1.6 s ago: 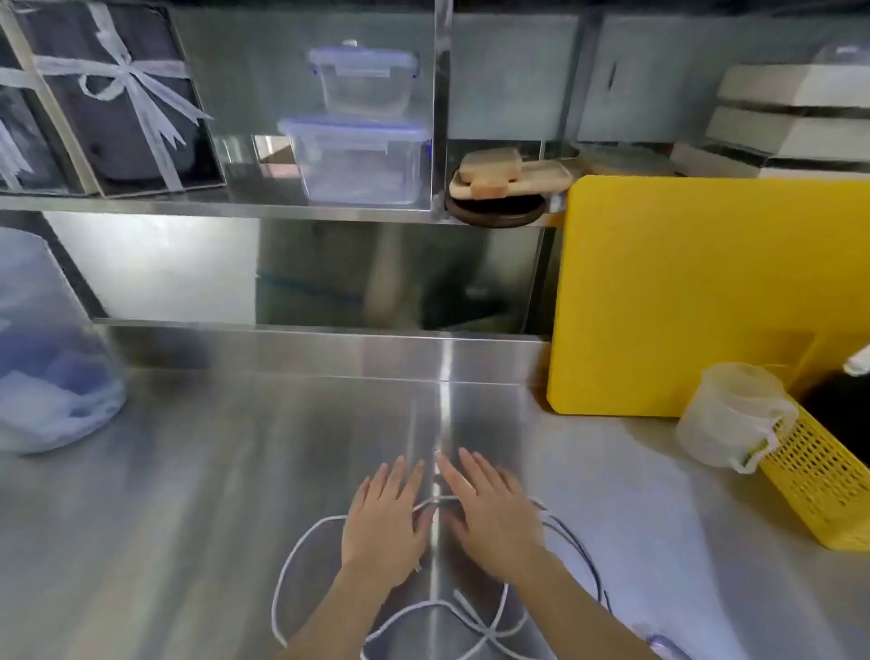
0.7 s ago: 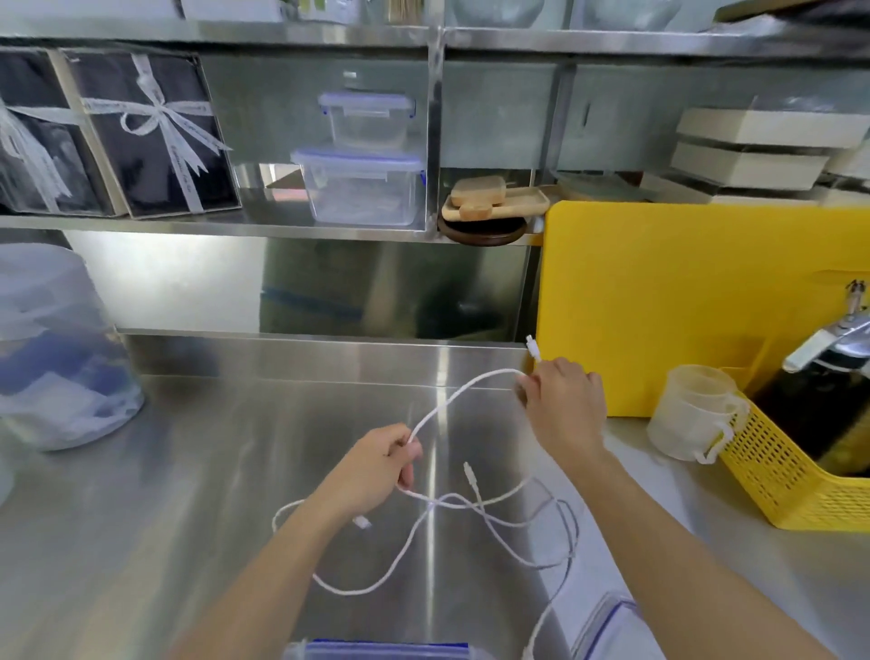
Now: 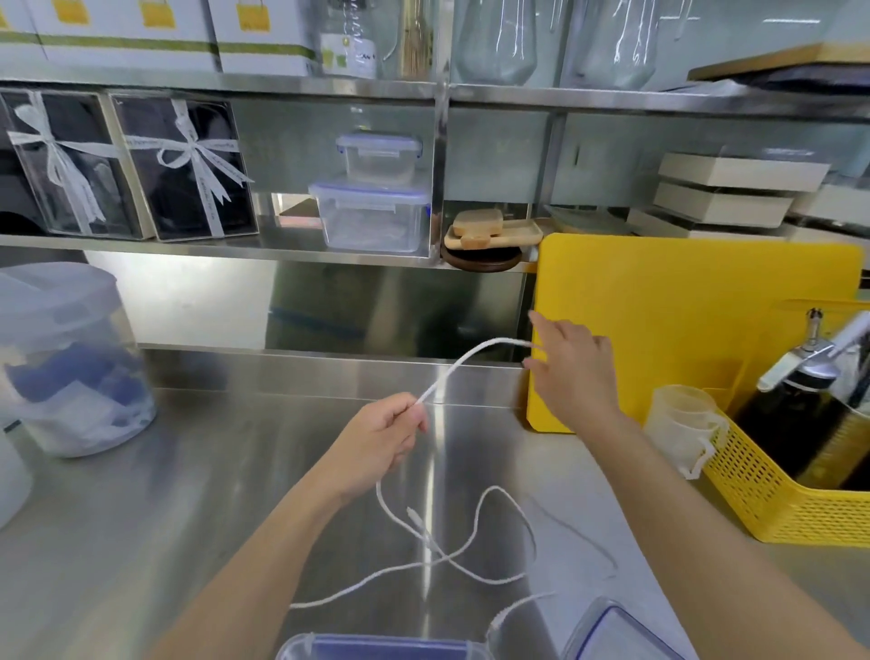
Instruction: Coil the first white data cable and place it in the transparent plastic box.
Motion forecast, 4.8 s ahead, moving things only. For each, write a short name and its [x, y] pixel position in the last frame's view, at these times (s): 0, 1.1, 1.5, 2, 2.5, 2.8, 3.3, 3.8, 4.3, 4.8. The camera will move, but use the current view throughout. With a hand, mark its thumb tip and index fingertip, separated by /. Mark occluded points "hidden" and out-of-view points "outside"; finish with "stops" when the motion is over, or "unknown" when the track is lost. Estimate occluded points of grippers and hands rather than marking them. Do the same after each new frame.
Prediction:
white data cable: [455, 365] [419, 388] [436, 391] [477, 323] [434, 413] [384, 485] [420, 408] [364, 433] [395, 464] [410, 466]
left hand: [418, 407]/[421, 436] [310, 367]/[340, 370] [268, 349]/[266, 344] [356, 387]/[371, 422] [269, 357]/[283, 359] [383, 403]/[399, 424] [376, 403]/[392, 425] [335, 356]/[356, 377] [412, 420]/[426, 447] [419, 430]/[401, 471]
right hand: [531, 349]/[531, 317] [428, 420]/[438, 431] [483, 416]/[486, 402] [517, 339]/[512, 342] [484, 423]/[474, 421] [396, 455]/[388, 462] [446, 379]/[461, 383] [432, 481]/[410, 461] [389, 445]/[398, 438] [446, 437]/[455, 431]

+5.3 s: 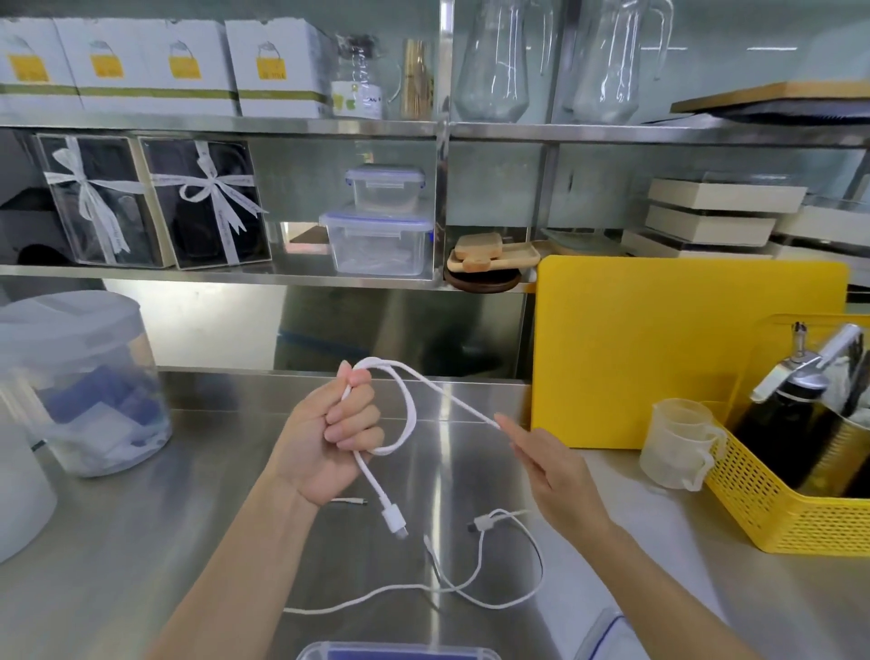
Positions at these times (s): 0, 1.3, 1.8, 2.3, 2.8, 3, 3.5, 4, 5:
white data cable: [401, 395] [409, 459] [431, 460] [424, 446] [433, 452] [434, 464] [431, 454] [439, 469] [444, 489]
left hand: [354, 362]/[359, 382] [380, 412]/[381, 451] [410, 387]/[429, 414] [401, 410]/[421, 425] [417, 414]/[435, 435] [414, 424]/[432, 444] [412, 409]/[426, 430] [424, 429]/[439, 445] [451, 477]/[418, 463]
right hand: [518, 444]/[497, 408] [436, 427]/[407, 434] [455, 425]/[438, 428] [451, 446]/[443, 469] [468, 432]/[464, 429] [450, 456]/[454, 460] [446, 466]/[455, 486] [462, 445]/[447, 467] [465, 467]/[453, 494]

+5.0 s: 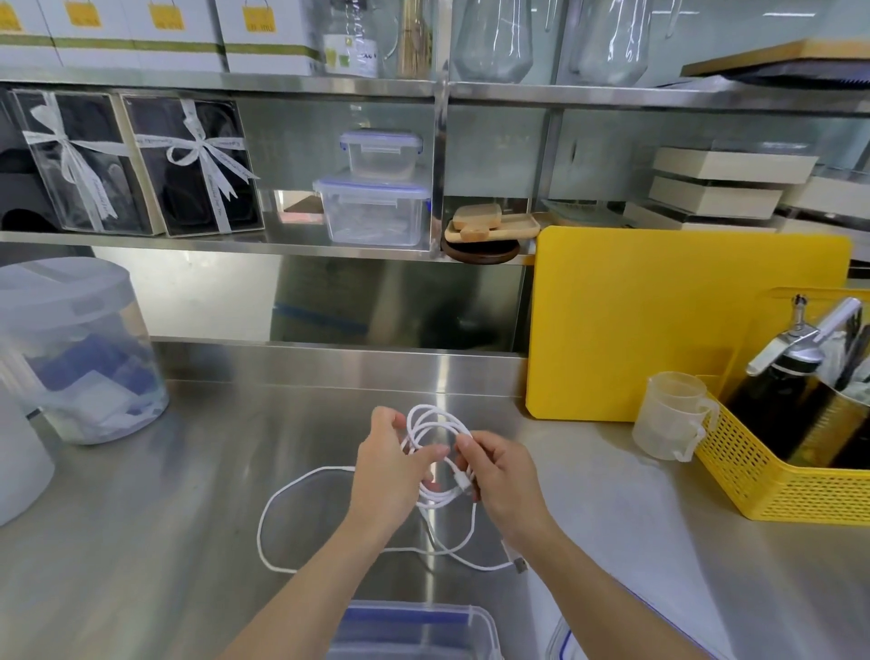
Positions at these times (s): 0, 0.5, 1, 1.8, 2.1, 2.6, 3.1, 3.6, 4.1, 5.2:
white data cable: [438, 456] [412, 473] [415, 489] [435, 499] [440, 500] [456, 524] [445, 521] [449, 519] [444, 523] [451, 528]
left hand: [445, 445]/[412, 431] [408, 474]/[421, 448] [387, 469]/[394, 465] [407, 461]/[415, 452] [428, 450]/[441, 459] [451, 486]/[457, 484] [446, 491]/[452, 498] [447, 468]/[451, 476] [440, 480]/[416, 462] [429, 484]/[441, 475]
right hand: [459, 434]/[446, 461] [437, 476]/[424, 470] [444, 492]/[439, 486] [447, 487]/[456, 493] [467, 530]/[462, 456] [466, 492]/[451, 499] [447, 514]/[447, 496] [465, 477]/[468, 481] [447, 474]/[459, 460] [441, 487]/[437, 484]

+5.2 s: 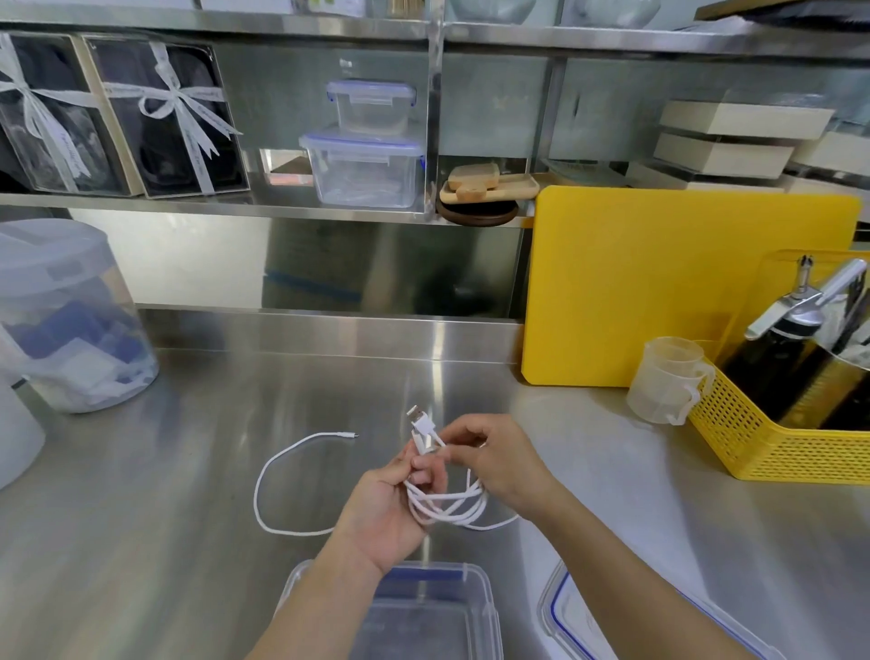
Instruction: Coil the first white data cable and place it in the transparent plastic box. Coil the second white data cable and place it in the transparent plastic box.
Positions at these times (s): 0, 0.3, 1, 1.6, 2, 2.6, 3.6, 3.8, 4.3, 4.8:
white data cable: [446, 490] [447, 501] [434, 509] [382, 621] [373, 656] [359, 638] stops
white data cable: [319, 532] [319, 532] [319, 532] [319, 532] [319, 532] [319, 532] [326, 458] [352, 395] [316, 424] [368, 388]
left hand: [423, 448]/[436, 439] [435, 454]/[446, 459] [419, 481]/[420, 472] [365, 567]/[363, 562] [340, 601]/[352, 566] [364, 578]/[357, 567] [341, 452]/[341, 465] [344, 420]/[340, 443] [359, 412]/[359, 436] [267, 376]/[285, 377]
right hand: [436, 451]/[432, 448] [443, 479]/[446, 475] [436, 484]/[442, 472] [398, 562]/[398, 560] [382, 600]/[384, 590] [382, 600]/[386, 576] [371, 478]/[389, 483] [414, 394]/[420, 421] [373, 403]/[377, 402] [437, 395]/[444, 383]

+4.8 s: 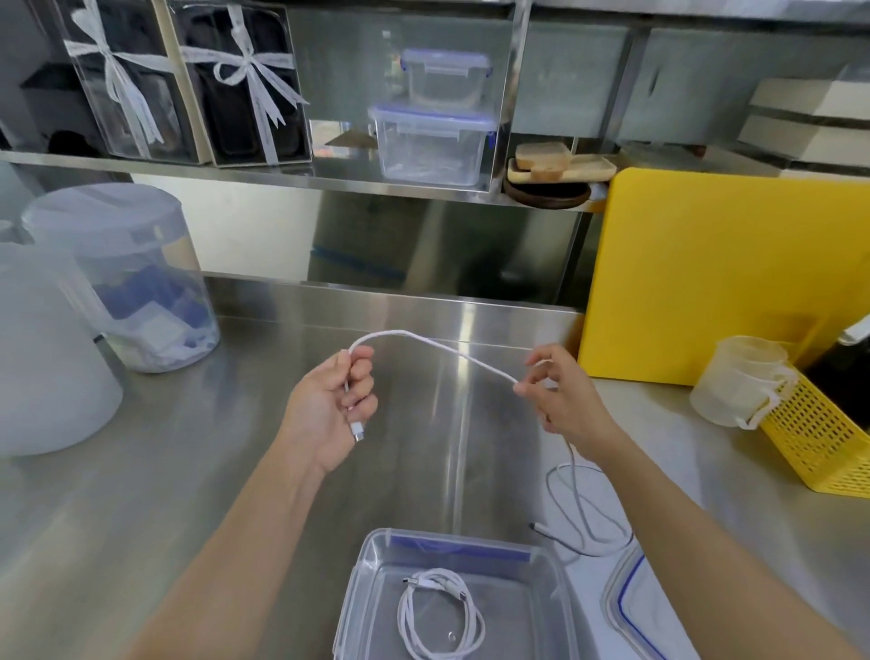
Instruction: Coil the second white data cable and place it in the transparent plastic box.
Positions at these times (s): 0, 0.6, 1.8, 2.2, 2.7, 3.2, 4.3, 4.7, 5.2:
white data cable: [496, 370] [509, 354] [468, 373] [444, 423] [490, 438] [511, 452] [428, 439] [518, 550] [620, 608]
left hand: [349, 350]/[370, 353] [341, 343]/[348, 350] [384, 342]/[396, 359] [369, 339]/[383, 361] [464, 398]/[470, 435] [438, 385]/[422, 420] [360, 331]/[390, 362] [461, 404]/[474, 451] [482, 406]/[483, 452]
right hand: [512, 380]/[521, 368] [534, 367]/[530, 353] [501, 399]/[505, 391] [493, 415]/[485, 415] [455, 422]/[471, 416] [523, 377]/[539, 373] [530, 432]/[520, 433] [497, 411]/[492, 423] [496, 415]/[479, 406]

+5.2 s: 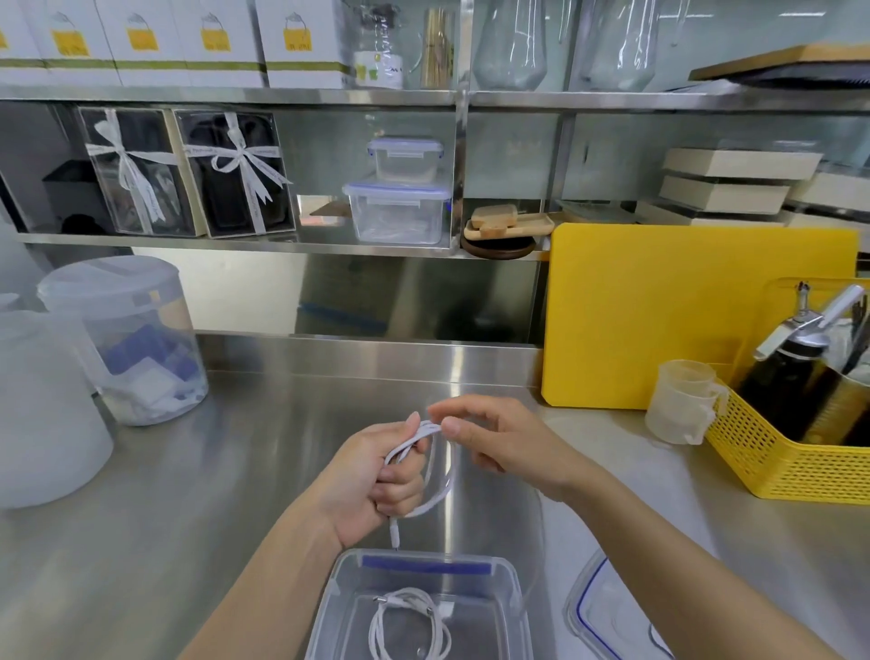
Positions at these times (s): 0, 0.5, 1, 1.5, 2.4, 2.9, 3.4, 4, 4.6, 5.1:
white data cable: [424, 465] [440, 468] [458, 488] [465, 468] [437, 483] [441, 458] [458, 461] [450, 457] [454, 468] [456, 466]
left hand: [421, 415]/[422, 451] [434, 418]/[437, 454] [452, 431]/[473, 471] [435, 406]/[435, 450] [430, 412]/[420, 448] [416, 406]/[411, 445] [430, 404]/[435, 441] [422, 395]/[423, 429] [431, 407]/[436, 440] [425, 460]/[426, 474]
right hand: [432, 421]/[420, 416] [450, 448]/[441, 444] [465, 480]/[462, 476] [469, 422]/[441, 429] [444, 439]/[444, 453] [498, 404]/[493, 414] [463, 452]/[473, 432] [473, 460]/[473, 465] [464, 436]/[457, 464] [469, 440]/[470, 468]

